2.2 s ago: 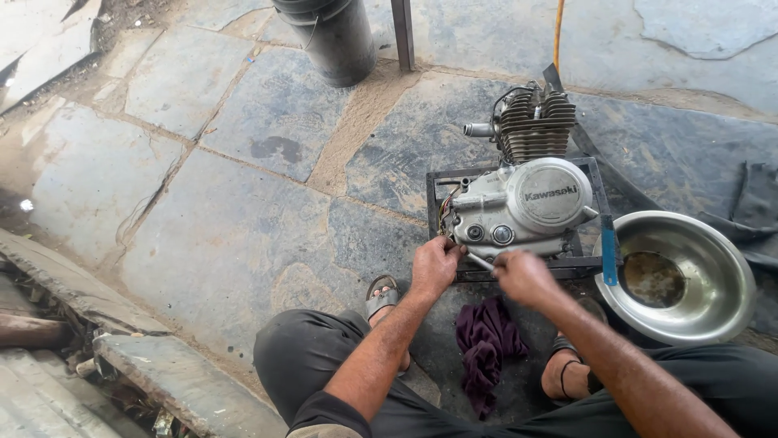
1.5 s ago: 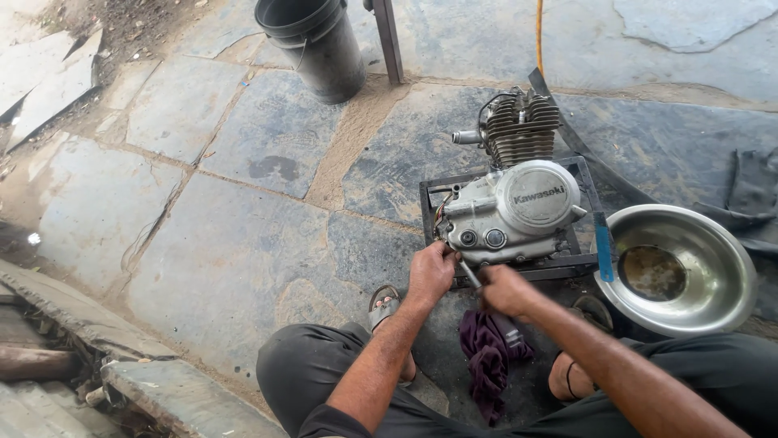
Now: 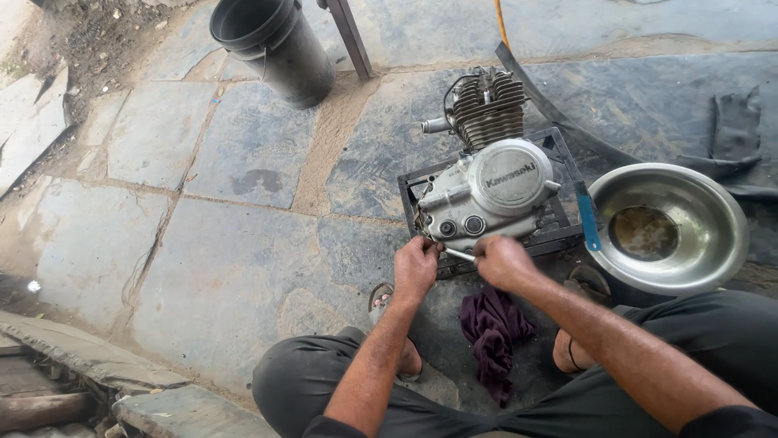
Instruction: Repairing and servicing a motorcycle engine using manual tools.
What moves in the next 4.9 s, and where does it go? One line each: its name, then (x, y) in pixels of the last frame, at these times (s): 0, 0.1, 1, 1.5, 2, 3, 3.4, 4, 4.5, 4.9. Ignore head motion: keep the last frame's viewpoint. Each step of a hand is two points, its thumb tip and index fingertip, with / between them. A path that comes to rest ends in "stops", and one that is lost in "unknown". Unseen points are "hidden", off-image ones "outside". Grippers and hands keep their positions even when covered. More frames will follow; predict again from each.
long steel socket wrench: (483, 262) (463, 291) (486, 267) (458, 298) (490, 252) (466, 294) (491, 254) (488, 267) (471, 295) (489, 256)
right hand: (479, 270)/(473, 261) (465, 288)/(456, 279) (481, 266)/(480, 259) (461, 296)/(452, 281) (486, 254)/(488, 251) (466, 289)/(457, 283) (487, 255)/(489, 252) (483, 272)/(479, 266) (470, 294)/(459, 290) (487, 257)/(491, 255)

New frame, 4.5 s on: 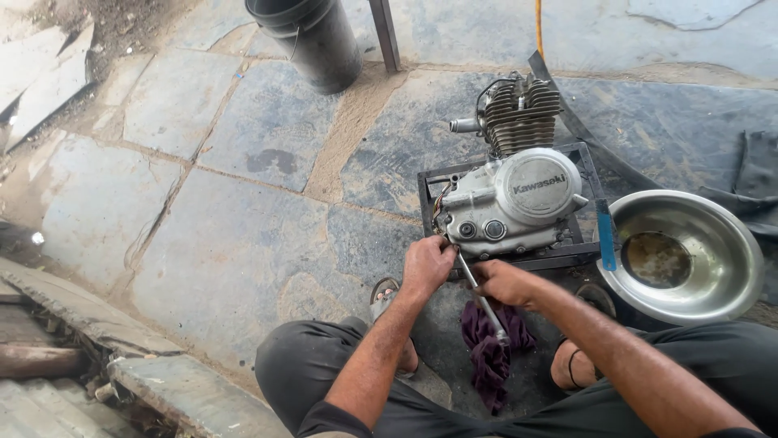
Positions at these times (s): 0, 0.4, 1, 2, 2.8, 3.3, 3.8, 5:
long steel socket wrench: (478, 292) (499, 255) (488, 269) (490, 265) (464, 290) (494, 267) (496, 260) (495, 259)
right hand: (476, 292)/(465, 287) (497, 256)/(501, 255) (487, 271)/(480, 268) (485, 268)/(483, 264) (470, 287)/(462, 284) (488, 271)/(483, 268) (488, 263)/(482, 259) (485, 258)/(485, 256)

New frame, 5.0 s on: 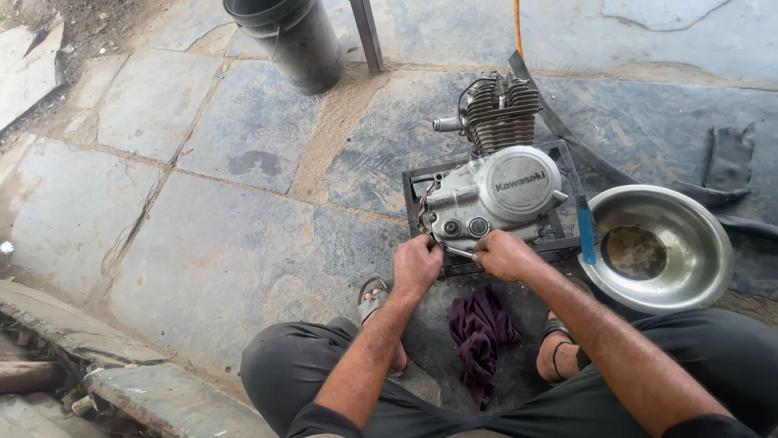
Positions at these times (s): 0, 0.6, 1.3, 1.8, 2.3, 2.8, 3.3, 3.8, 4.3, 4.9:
long steel socket wrench: (484, 259) (485, 258) (481, 272) (484, 268) (469, 291) (458, 289) (482, 264) (481, 271) (480, 278) (467, 287)
right hand: (474, 258)/(474, 257) (477, 262)/(471, 259) (466, 270)/(466, 272) (472, 266)/(470, 267) (462, 284)/(456, 282) (459, 285)/(453, 281) (472, 265)/(470, 266) (469, 269)/(467, 269) (473, 281)/(468, 275) (463, 285)/(455, 281)

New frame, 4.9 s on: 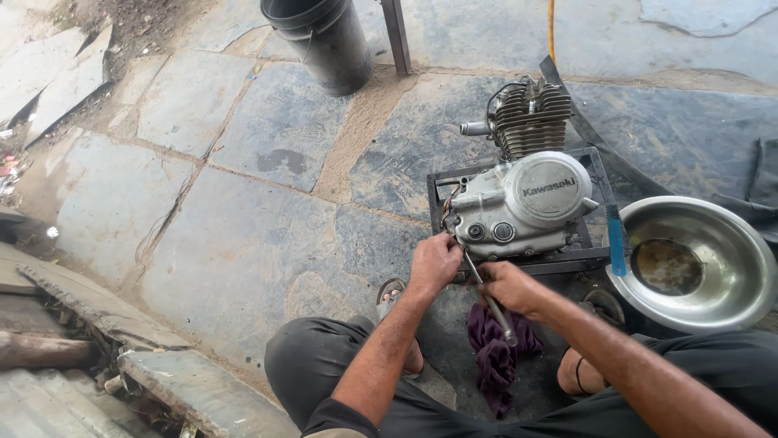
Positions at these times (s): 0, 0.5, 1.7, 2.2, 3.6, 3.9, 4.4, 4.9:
long steel socket wrench: (484, 291) (469, 294) (491, 288) (501, 276) (508, 258) (509, 256) (485, 292) (508, 258)
right hand: (480, 289)/(471, 285) (468, 292)/(463, 289) (486, 289)/(475, 282) (493, 275)/(490, 272) (502, 261)/(512, 261) (502, 259)/(513, 258) (484, 295)/(474, 285) (505, 259)/(511, 257)

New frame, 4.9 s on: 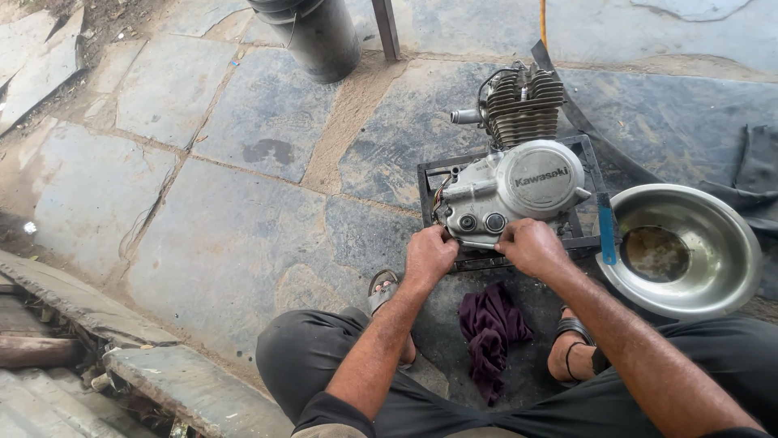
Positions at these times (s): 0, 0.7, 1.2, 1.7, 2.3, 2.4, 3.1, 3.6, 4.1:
long steel socket wrench: (501, 248) (483, 278) (489, 275) (501, 252) (472, 287) (487, 279) (473, 288) (500, 251) (480, 280)
right hand: (498, 249)/(504, 247) (479, 281)/(470, 274) (480, 273)/(479, 269) (496, 255)/(496, 251) (470, 283)/(463, 276) (480, 276)/(470, 268) (470, 289)/(462, 276) (492, 251)/(500, 247) (479, 287)/(467, 278)

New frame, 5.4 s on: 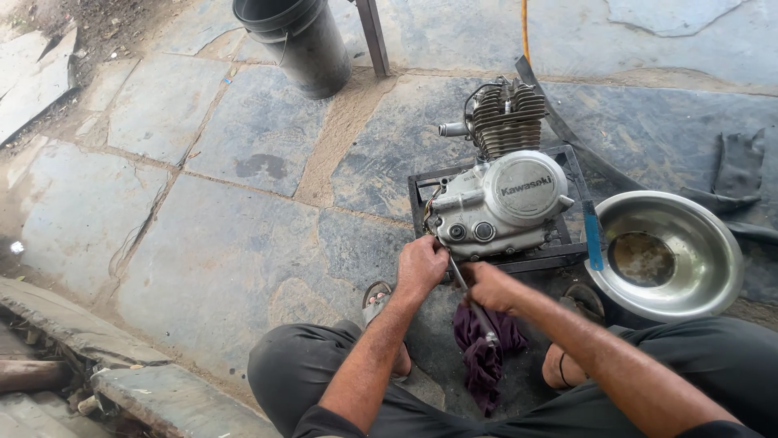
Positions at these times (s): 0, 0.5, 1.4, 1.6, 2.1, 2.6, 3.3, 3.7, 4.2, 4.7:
long steel socket wrench: (468, 292) (474, 283) (457, 295) (486, 275) (456, 295) (486, 267) (489, 265) (484, 273) (486, 276) (453, 296)
right hand: (464, 295)/(456, 285) (465, 282)/(461, 275) (457, 295)/(450, 288) (476, 276)/(470, 275) (455, 302)/(448, 287) (480, 272)/(479, 269) (481, 265)/(481, 261) (474, 273)/(472, 270) (476, 276)/(470, 269) (452, 302)/(447, 286)

